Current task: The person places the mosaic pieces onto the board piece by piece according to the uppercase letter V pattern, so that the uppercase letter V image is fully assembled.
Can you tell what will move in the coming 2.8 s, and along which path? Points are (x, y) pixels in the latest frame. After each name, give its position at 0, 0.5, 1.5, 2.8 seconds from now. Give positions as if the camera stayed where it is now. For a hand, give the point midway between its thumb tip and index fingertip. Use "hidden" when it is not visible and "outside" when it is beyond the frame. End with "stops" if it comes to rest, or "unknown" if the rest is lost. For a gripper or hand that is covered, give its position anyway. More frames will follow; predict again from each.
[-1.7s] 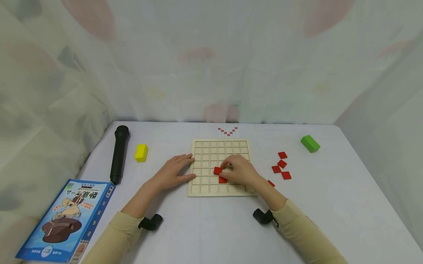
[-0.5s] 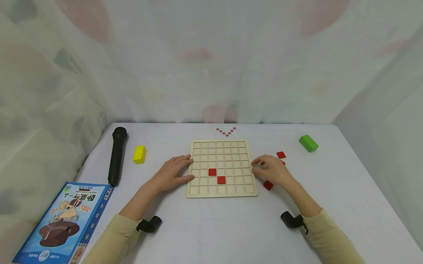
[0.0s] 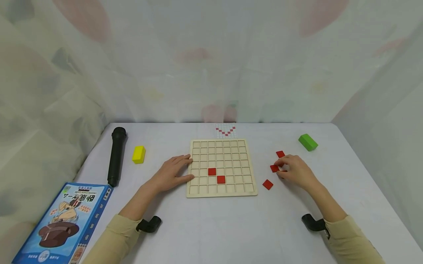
red square mosaic tile: (274, 168) (271, 167) (223, 165) (203, 164)
right hand: (274, 170) (269, 170) (219, 168) (217, 162)

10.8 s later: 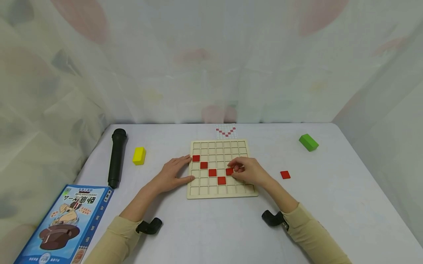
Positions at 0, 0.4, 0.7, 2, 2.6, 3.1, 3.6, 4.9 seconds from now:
red square mosaic tile: hidden (268, 186) (268, 186) (261, 174) (243, 166) (238, 164) stops
right hand: (226, 172) (236, 169) (249, 174) (259, 176) (240, 168) (235, 166) (235, 165) (280, 174)

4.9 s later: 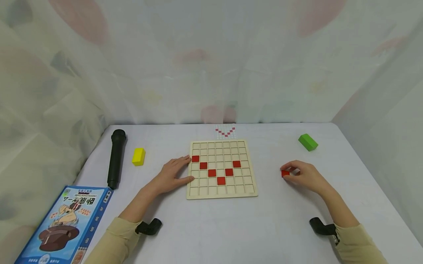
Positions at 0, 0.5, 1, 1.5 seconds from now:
red square mosaic tile: (285, 173) (284, 173) (271, 168) (254, 162)
right hand: (280, 174) (281, 174) (268, 170) (252, 164)

